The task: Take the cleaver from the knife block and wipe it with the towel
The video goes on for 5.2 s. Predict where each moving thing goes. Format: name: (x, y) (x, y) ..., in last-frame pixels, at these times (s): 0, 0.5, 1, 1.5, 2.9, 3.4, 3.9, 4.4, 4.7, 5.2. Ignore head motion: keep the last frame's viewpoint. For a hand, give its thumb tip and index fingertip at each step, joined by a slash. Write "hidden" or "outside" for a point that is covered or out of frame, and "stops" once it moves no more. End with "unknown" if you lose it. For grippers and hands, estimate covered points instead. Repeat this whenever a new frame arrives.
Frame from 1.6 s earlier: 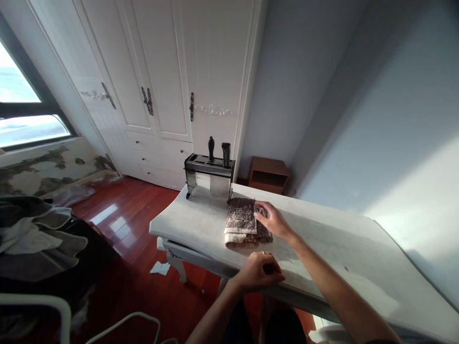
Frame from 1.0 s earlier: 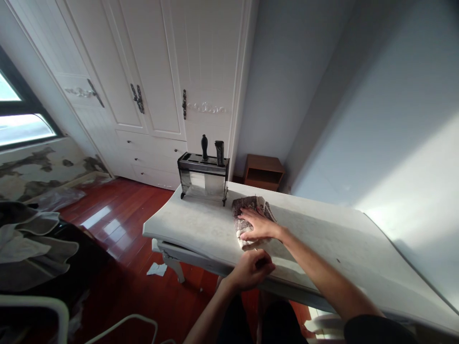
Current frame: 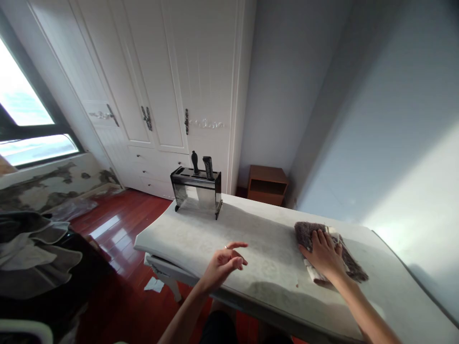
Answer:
brown patterned towel: (330, 252) (330, 252) (330, 252) (330, 252) (330, 252) (330, 252) (331, 256) (307, 241) stops
black-handled steel cleaver: (208, 187) (208, 187) (207, 187) (206, 187) (205, 151) (230, 158) (279, 183) (283, 201) (291, 211) (295, 227)
left hand: (242, 262)/(247, 264) (208, 179)/(198, 170) (218, 169)/(211, 166) (217, 168)/(210, 167) (218, 124)/(212, 120) (249, 123)/(241, 119) (281, 159)/(271, 156) (281, 193)/(274, 186) (283, 208)/(278, 201) (285, 234)/(285, 225)
right hand: (303, 244)/(315, 232) (301, 246)/(312, 233) (301, 248)/(311, 233) (302, 249)/(310, 233) (302, 248)/(309, 233) (304, 248)/(310, 232) (313, 244)/(313, 243) (325, 233)/(315, 233) (338, 239)/(333, 235) (325, 229)/(321, 236)

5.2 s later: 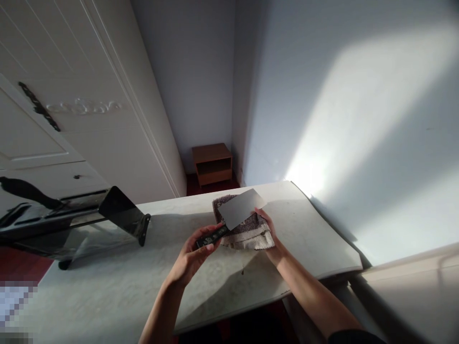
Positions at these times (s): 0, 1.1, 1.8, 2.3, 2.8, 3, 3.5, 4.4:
brown patterned towel: (244, 227) (259, 209) (230, 205) (231, 203) (249, 195) (244, 200) (228, 218) (237, 207)
black-handled steel cleaver: (231, 217) (221, 204) (222, 202) (222, 207) (222, 208) (219, 204) (203, 197) (212, 197)
left hand: (212, 244)/(215, 228) (224, 230)/(221, 230) (224, 231)/(224, 227) (223, 232)/(223, 230) (222, 232)/(222, 235) (222, 228)/(221, 232) (212, 221)/(211, 224) (216, 224)/(212, 225)
right hand: (255, 208)/(254, 216) (267, 204)/(269, 201) (228, 221)/(223, 207) (225, 212)/(222, 195) (240, 194)/(243, 182) (241, 192)/(243, 186) (222, 213)/(221, 205) (240, 196)/(240, 195)

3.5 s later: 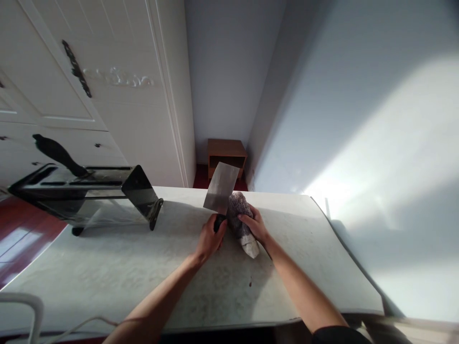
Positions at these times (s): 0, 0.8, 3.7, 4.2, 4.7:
brown patterned towel: (242, 222) (252, 212) (243, 226) (245, 219) (241, 206)
black-handled steel cleaver: (221, 194) (229, 196) (238, 203) (233, 204) (223, 232)
left hand: (227, 221)/(224, 223) (229, 226)/(224, 225) (232, 231)/(226, 230) (230, 229)/(222, 236) (222, 233)/(216, 243)
right hand: (238, 215)/(237, 206) (260, 203)/(259, 201) (250, 206)/(244, 206) (253, 208)/(247, 207) (229, 236)/(228, 213)

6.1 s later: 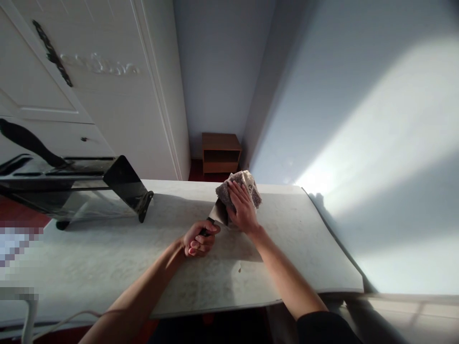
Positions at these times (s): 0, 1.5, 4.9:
brown patterned towel: (240, 194) (256, 195) (262, 203)
black-handled steel cleaver: (219, 213) (214, 192) (232, 202)
left hand: (213, 231)/(205, 232) (210, 217)/(197, 216) (222, 224)/(209, 228)
right hand: (228, 206)/(225, 189) (274, 186)/(269, 184) (269, 189)/(263, 185)

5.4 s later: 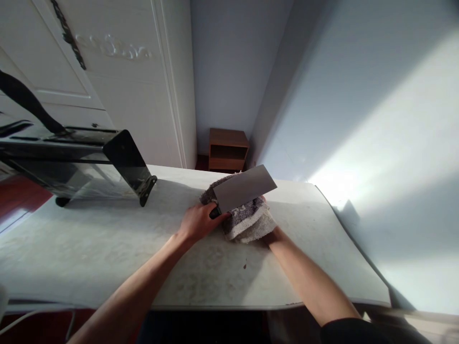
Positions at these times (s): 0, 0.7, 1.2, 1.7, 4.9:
brown patterned towel: (245, 216) (279, 190) (259, 185) (248, 189) hidden
black-handled steel cleaver: (240, 192) (230, 185) (226, 194) (221, 212) (238, 187)
right hand: (251, 193)/(248, 195) (301, 179)/(285, 172) (242, 200)/(240, 183) (227, 202)/(223, 186) unknown

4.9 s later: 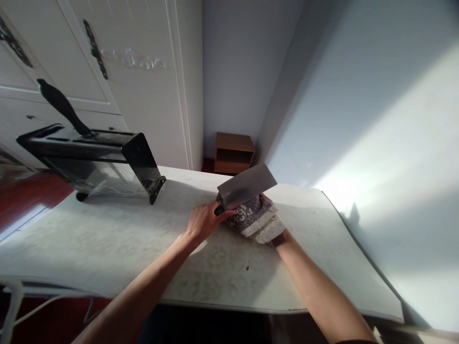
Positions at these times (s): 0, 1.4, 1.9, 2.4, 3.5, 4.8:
brown patterned towel: hidden hidden (252, 212) (249, 216) (251, 224) (257, 226)
black-handled steel cleaver: (242, 189) (244, 184) (246, 184) (244, 179) (247, 175) (247, 171)
left hand: (233, 212)/(219, 214) (230, 212)/(229, 205) (232, 215)/(224, 221) (232, 212)/(225, 219) (231, 212)/(225, 215) (232, 210)/(227, 215)

